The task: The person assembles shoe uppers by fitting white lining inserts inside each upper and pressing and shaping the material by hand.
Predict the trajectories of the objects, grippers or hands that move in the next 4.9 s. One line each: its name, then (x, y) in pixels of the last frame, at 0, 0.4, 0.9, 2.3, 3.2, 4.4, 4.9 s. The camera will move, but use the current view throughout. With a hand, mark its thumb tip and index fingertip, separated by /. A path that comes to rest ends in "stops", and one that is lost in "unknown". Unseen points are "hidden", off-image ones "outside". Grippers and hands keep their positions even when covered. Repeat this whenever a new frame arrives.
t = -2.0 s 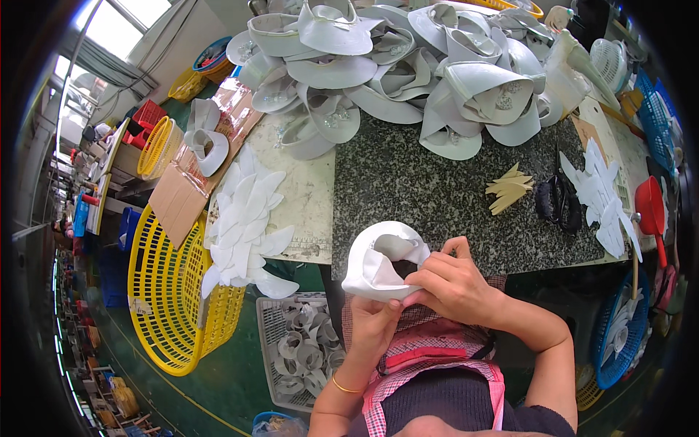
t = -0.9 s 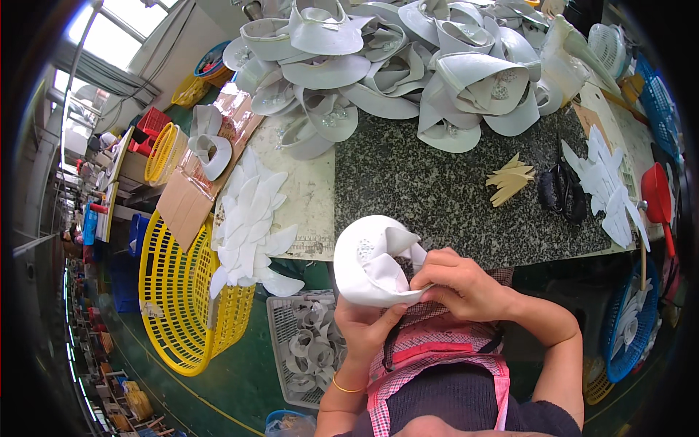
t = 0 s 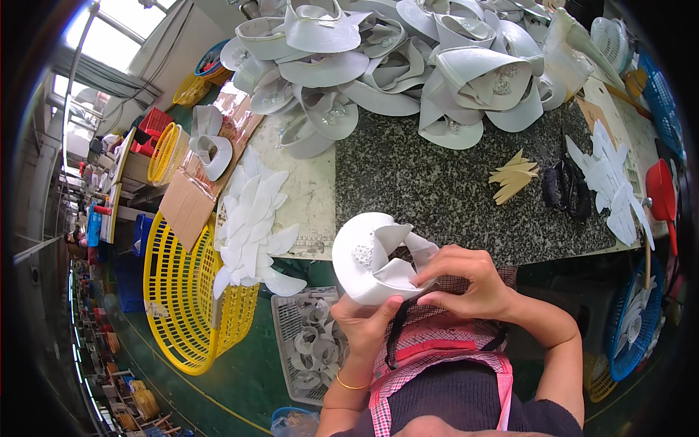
white shoe upper with rhinestone ornament: (376, 259) (385, 262) (392, 259) (404, 224) (398, 240) (389, 249) (392, 258)
left hand: (399, 298)/(387, 282) (412, 306)/(402, 278) (418, 310)/(414, 279) (425, 250)/(404, 227) (422, 277)/(401, 253) (390, 283)/(382, 238) (408, 293)/(398, 264)
right hand: (423, 298)/(420, 285) (433, 299)/(430, 279) (408, 266)/(414, 255) (442, 251)/(442, 241) (441, 277)/(443, 267) (447, 278)/(441, 269) (424, 260)/(423, 247)

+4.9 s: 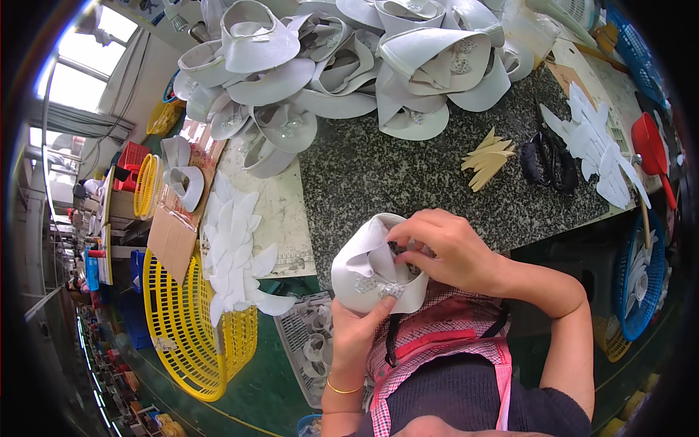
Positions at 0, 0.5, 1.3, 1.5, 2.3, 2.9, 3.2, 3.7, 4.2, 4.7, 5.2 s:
white shoe upper with rhinestone ornament: (372, 265) (379, 265) (382, 283) (382, 282) (374, 272) (375, 278) (383, 289) (386, 277) (378, 269) (382, 273) (370, 268)
left hand: (395, 297)/(381, 269) (395, 303)/(383, 278) (395, 308)/(384, 282) (395, 307)/(382, 284) (394, 306)/(377, 283) (375, 302)/(363, 276) (379, 303)/(367, 278) (395, 305)/(379, 278) (395, 303)/(377, 284) (390, 314)/(373, 276) (370, 296)/(350, 261)
right hand: (405, 262)/(402, 250) (416, 291)/(421, 285) (394, 281)/(398, 269) (387, 267)/(394, 261) (402, 302)/(404, 284) (401, 308)/(406, 289) (408, 308)/(408, 290) (397, 274)/(391, 262) (399, 300)/(398, 284) (401, 307)/(401, 296) (396, 281)/(389, 271)

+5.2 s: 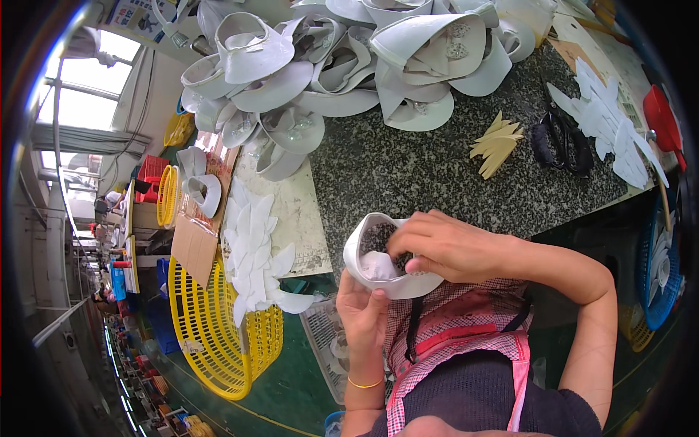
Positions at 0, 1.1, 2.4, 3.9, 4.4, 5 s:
white shoe upper with rhinestone ornament: (382, 263) (379, 268) (399, 275) (392, 260) (401, 257) (409, 256)
left hand: (384, 291)/(363, 257) (380, 296)/(372, 270) (392, 299)/(385, 265) (387, 304)/(374, 278) (396, 304)/(387, 292) (408, 303)/(403, 300)
right hand: (408, 275)/(401, 265) (403, 293)/(401, 282) (391, 277)/(400, 274) (408, 296)/(408, 288) (412, 307)/(412, 297) (418, 312)/(422, 302)

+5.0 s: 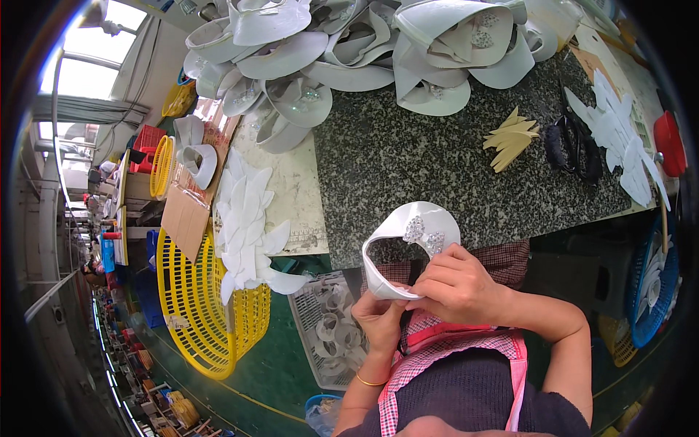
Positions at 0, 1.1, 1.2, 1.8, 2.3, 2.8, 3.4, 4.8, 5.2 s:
white shoe upper with rhinestone ornament: (408, 245) (412, 264) (408, 256) (384, 225) (437, 182) (447, 194) (446, 196) (448, 205) (455, 212)
left hand: (403, 293)/(398, 289) (394, 298)/(398, 292) (395, 295)/(399, 288) (395, 273)/(388, 245) (414, 258)/(398, 229) (415, 251)/(419, 232) (441, 244)/(440, 232) (440, 253)/(442, 234) (439, 262)/(444, 244)
right hand: (414, 303)/(419, 294) (440, 296)/(431, 290) (443, 293)/(432, 286) (424, 292)/(416, 255) (437, 242)/(432, 236) (473, 247)/(454, 226) (471, 241)/(469, 231) (481, 236)/(464, 227) (504, 242)/(493, 233)

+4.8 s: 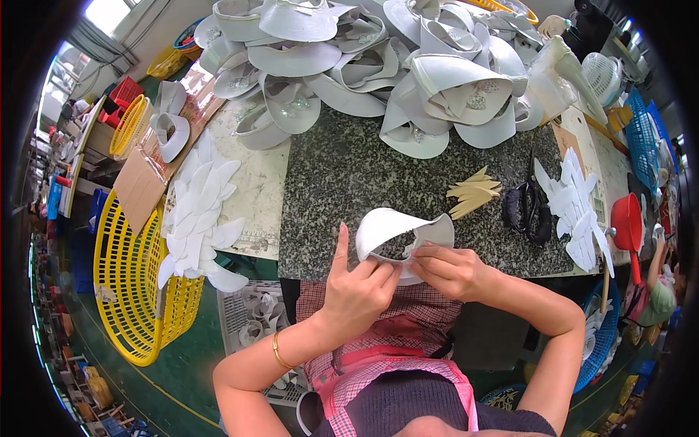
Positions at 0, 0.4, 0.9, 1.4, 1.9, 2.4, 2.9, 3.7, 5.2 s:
white shoe upper with rhinestone ornament: (403, 238) (408, 247) (369, 237) (361, 225) (366, 217) (369, 215) (374, 216) (372, 220) (375, 214)
left hand: (387, 281)/(392, 263) (384, 289)/(391, 273) (353, 251)/(365, 235) (354, 267)/(364, 249) (357, 264)/(365, 243) (359, 254)/(371, 240) (361, 264)/(370, 248) (357, 269)/(366, 254) (363, 257)/(372, 244)
right hand: (428, 272)/(414, 262) (448, 282)/(440, 272) (427, 248)/(400, 232) (400, 261)/(383, 239) (398, 266)/(397, 260) (400, 259)/(400, 254) (408, 259)/(396, 240) (403, 267)/(393, 253) (400, 253)/(387, 242)

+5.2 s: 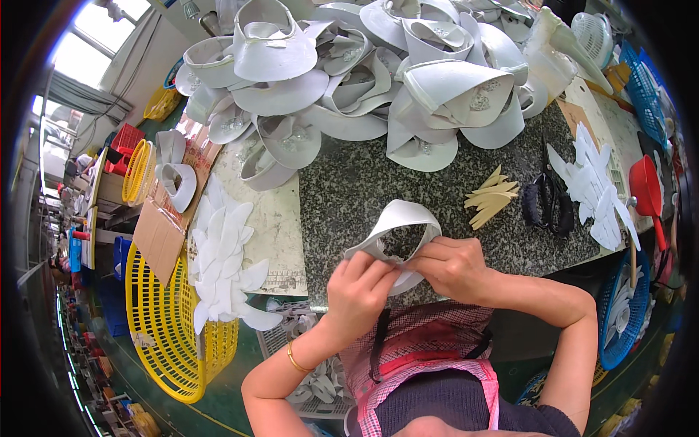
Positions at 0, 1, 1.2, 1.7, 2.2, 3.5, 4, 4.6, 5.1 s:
white shoe upper with rhinestone ornament: (394, 237) (392, 249) (390, 247) (390, 248) (385, 264) (389, 239) (375, 249) (376, 249) (373, 257)
left hand: (389, 281)/(396, 268) (402, 310)/(398, 283) (400, 306)/(397, 284) (377, 302)/(375, 288) (373, 297)/(380, 287) (380, 294)/(358, 280) (404, 300)/(394, 301) (406, 310)/(400, 306) (393, 304)/(382, 296)
right hand: (425, 271)/(410, 263) (445, 287)/(429, 273) (441, 284)/(426, 272) (446, 283)/(423, 275) (428, 292)/(419, 285) (409, 252)/(393, 246) (396, 247)/(383, 255) (398, 224)/(384, 237) (411, 242)/(387, 239)

